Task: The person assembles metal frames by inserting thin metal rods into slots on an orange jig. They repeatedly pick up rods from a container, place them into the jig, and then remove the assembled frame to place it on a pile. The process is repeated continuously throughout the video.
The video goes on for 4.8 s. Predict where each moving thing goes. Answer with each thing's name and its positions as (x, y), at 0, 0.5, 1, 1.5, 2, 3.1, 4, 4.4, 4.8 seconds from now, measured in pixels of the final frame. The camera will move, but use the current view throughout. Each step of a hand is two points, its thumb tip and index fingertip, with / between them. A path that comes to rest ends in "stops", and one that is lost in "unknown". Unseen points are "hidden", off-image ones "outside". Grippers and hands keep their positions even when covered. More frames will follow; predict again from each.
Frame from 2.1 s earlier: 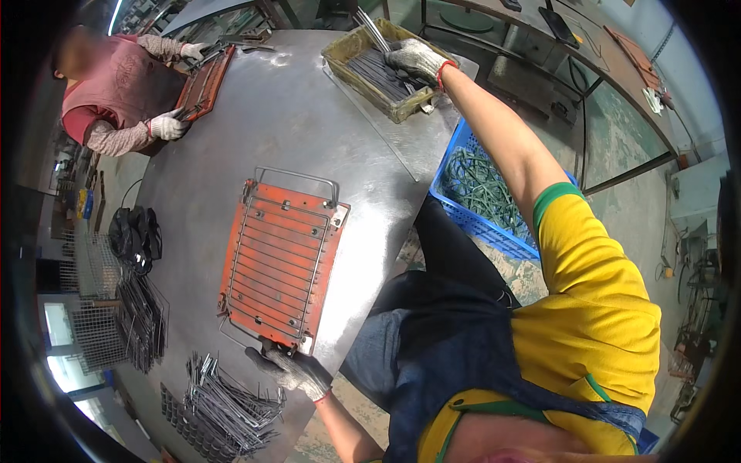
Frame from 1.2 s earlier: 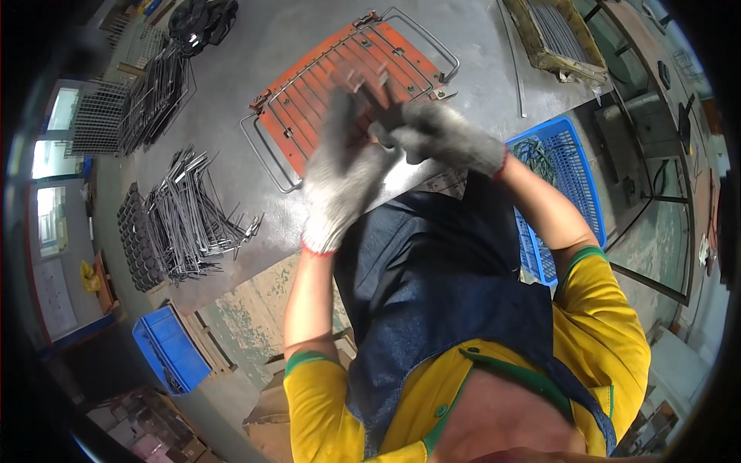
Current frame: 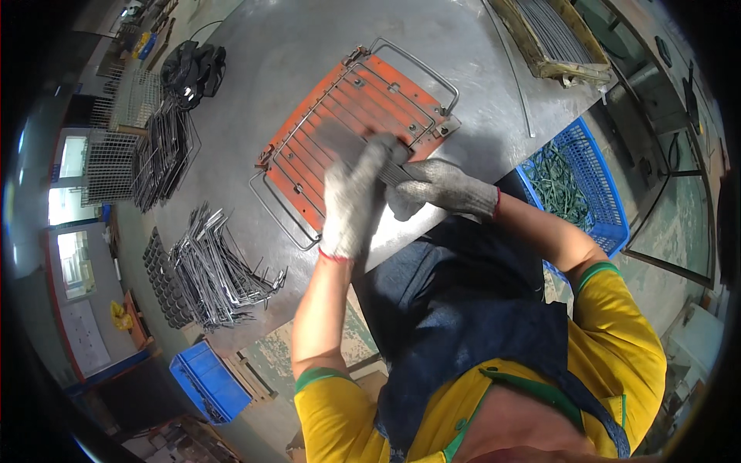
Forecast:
orange jig with wire frame: (351, 133) (351, 133) (351, 133) (351, 133) (366, 142) (360, 144) (354, 146) (364, 139) (364, 139)
bundle of straight metal rods: (365, 154) (368, 112) (376, 120) (392, 132) (373, 141) (368, 146) (355, 148) (360, 138) (360, 138)
left hand: (379, 142)/(390, 136) (355, 99)/(371, 102) (368, 101)/(353, 86) (395, 102)/(375, 78) (381, 131)/(373, 93) (375, 153)/(361, 118) (329, 189)/(315, 154) (307, 130)/(289, 119) (293, 104)/(289, 101)
right hand: (398, 196)/(391, 200) (403, 159)/(391, 149) (391, 161)/(395, 156) (429, 57)/(426, 41) (431, 96)/(430, 73) (440, 76)/(436, 61) (434, 75)/(431, 62) (445, 89)/(443, 73) (451, 104)/(449, 87)

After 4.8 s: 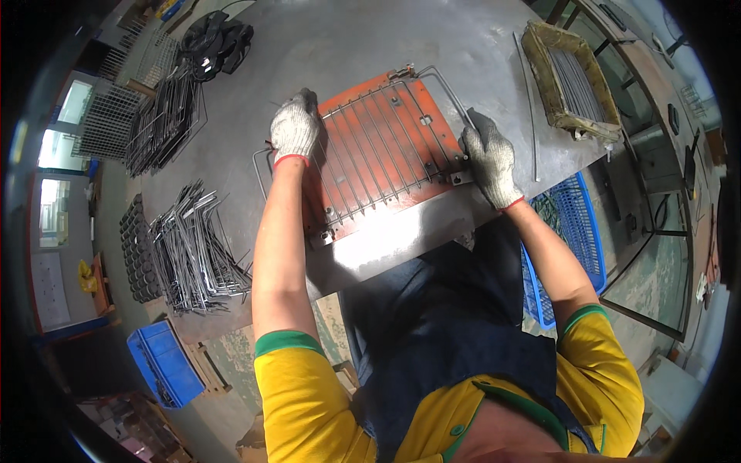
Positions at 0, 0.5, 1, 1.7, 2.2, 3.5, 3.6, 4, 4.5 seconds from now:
single straight metal rod: (310, 133) (391, 61) hidden hidden hidden hidden hidden hidden hidden
bent metal rod: hidden hidden hidden (211, 232) (363, 130) (392, 143) (392, 143) (392, 143) hidden
bent metal rod: hidden hidden hidden hidden hidden hidden hidden (204, 229) (289, 207)
left hand: (312, 100)/(308, 96) (397, 66)/(395, 42) (497, 141)/(470, 81) (227, 234)/(217, 241) (375, 139)/(384, 146) (328, 153)/(312, 139) (237, 195)/(230, 194) (217, 230)/(211, 237) (267, 164)/(278, 167)
right hand: (467, 135)/(468, 118) (469, 105)/(463, 99) (498, 98)/(488, 90) (572, 63)/(573, 55) (423, 207)/(414, 190) (483, 150)/(481, 131) (482, 149)/(480, 131) (496, 137)/(493, 122) (332, 253)/(316, 210)

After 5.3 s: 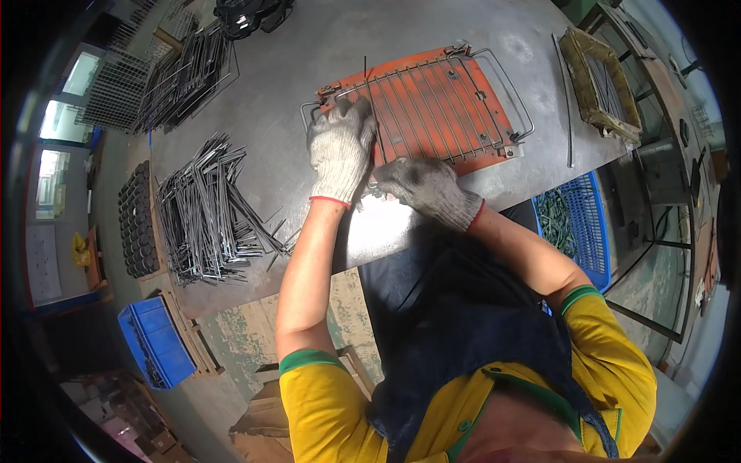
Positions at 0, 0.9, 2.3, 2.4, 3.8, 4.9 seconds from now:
orange jig with wire frame: (417, 113) (417, 113) (431, 80) (445, 59) outside outside
bundle of straight metal rods: (419, 116) (419, 116) (424, 82) (438, 61) outside outside
bent metal rod: (373, 116) (359, 145) hidden hidden hidden hidden
left hand: (375, 120)/(361, 105) (366, 141)/(360, 121) (395, 154)/(402, 163) (419, 116)/(427, 126) (363, 114)/(346, 101) (360, 104)/(347, 96)
right hand: (388, 190)/(374, 176) (361, 207)/(364, 190) (530, 144)/(530, 133) (528, 146)/(529, 135) (529, 116)/(530, 112) (531, 116)/(531, 111)

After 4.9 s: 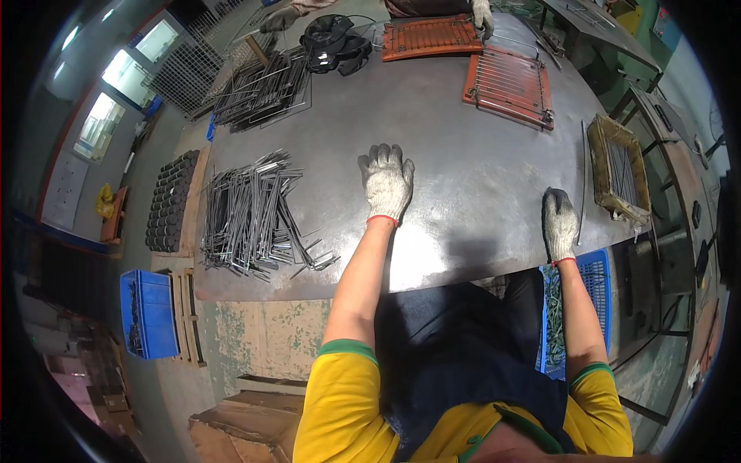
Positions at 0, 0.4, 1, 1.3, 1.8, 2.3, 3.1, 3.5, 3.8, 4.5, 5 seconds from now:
orange jig with wire frame: (431, 37) (431, 37) (431, 37) (431, 37) (431, 37) (431, 37) (434, 121) (463, 184) (440, 191) stops
bundle of straight metal rods: hidden hidden hidden hidden hidden hidden hidden hidden (614, 163) (609, 153) (631, 146)
left hand: (407, 161)/(398, 152) (407, 162)/(397, 151) (406, 162)/(398, 155) (406, 161)/(398, 155) (406, 158)/(397, 151) (400, 154)/(387, 143) (417, 167)/(408, 163) (402, 257)/(392, 249) (346, 234)/(335, 229) (352, 195)/(342, 178) (353, 186)/(345, 174)
right hand: (550, 196)/(551, 191) (548, 196)/(550, 192) (547, 197)/(549, 194) (547, 196)/(549, 194) (547, 196)/(549, 193) (547, 197)/(549, 193) (545, 196)/(547, 193) (606, 157)/(611, 157) (606, 168)/(610, 172) (609, 171)/(608, 171) (624, 159)/(622, 163)

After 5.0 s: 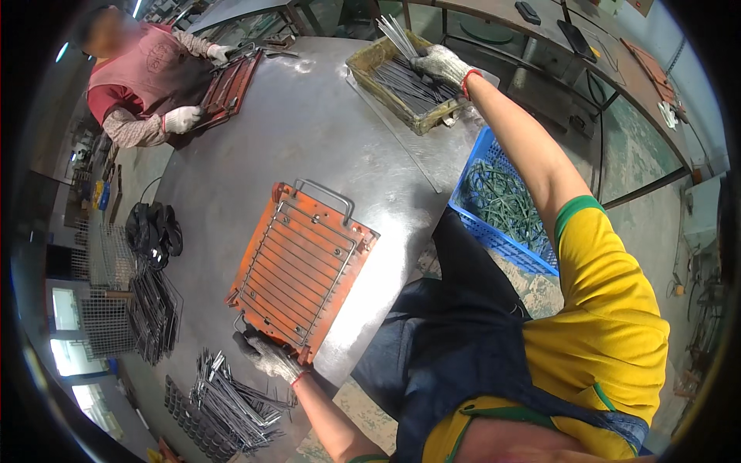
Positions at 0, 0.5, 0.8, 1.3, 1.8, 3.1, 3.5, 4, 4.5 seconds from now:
bundle of straight metal rods: (404, 44) (414, 46) (375, 150) (328, 270) (325, 279) (295, 239) (314, 257) (310, 263) (301, 274)
left hand: (251, 340)/(240, 333) (256, 337)/(249, 332) (250, 343)/(240, 340) (328, 282)/(326, 264) (339, 282)/(331, 265) (293, 238)/(295, 246) (305, 237)/(290, 222) (315, 267)/(298, 243) (307, 291)/(290, 270)
right hand: (409, 63)/(413, 66) (422, 31)/(424, 33) (340, 144)/(335, 147) (357, 285)/(354, 277) (355, 295)/(346, 286) (330, 267)/(325, 266) (326, 250)/(334, 237) (342, 206)/(334, 185) (356, 201)/(337, 185)

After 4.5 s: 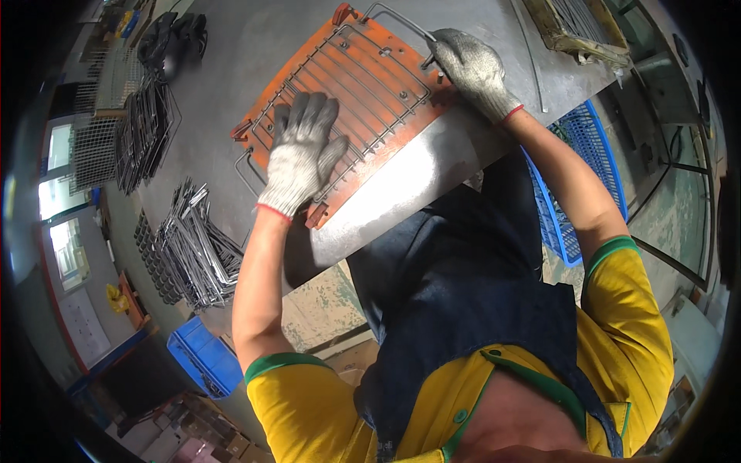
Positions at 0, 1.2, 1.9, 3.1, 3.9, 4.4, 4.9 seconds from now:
bundle of straight metal rods: (345, 116) (337, 116) (329, 113) stops
bent metal rod: hidden hidden (199, 233) (363, 87) (368, 66) hidden hidden
left hand: (344, 138)/(333, 105) (320, 146)/(298, 118) (215, 240)/(214, 241) (339, 68)/(359, 70) (395, 64)/(375, 50) (295, 126)/(275, 113) (205, 233)/(205, 234)
right hand: (441, 68)/(429, 40) (444, 44)/(440, 27) (452, 32)/(446, 30) (422, 103)/(410, 103) (430, 72)/(436, 39) (455, 64)/(450, 46) (450, 62)/(443, 47)

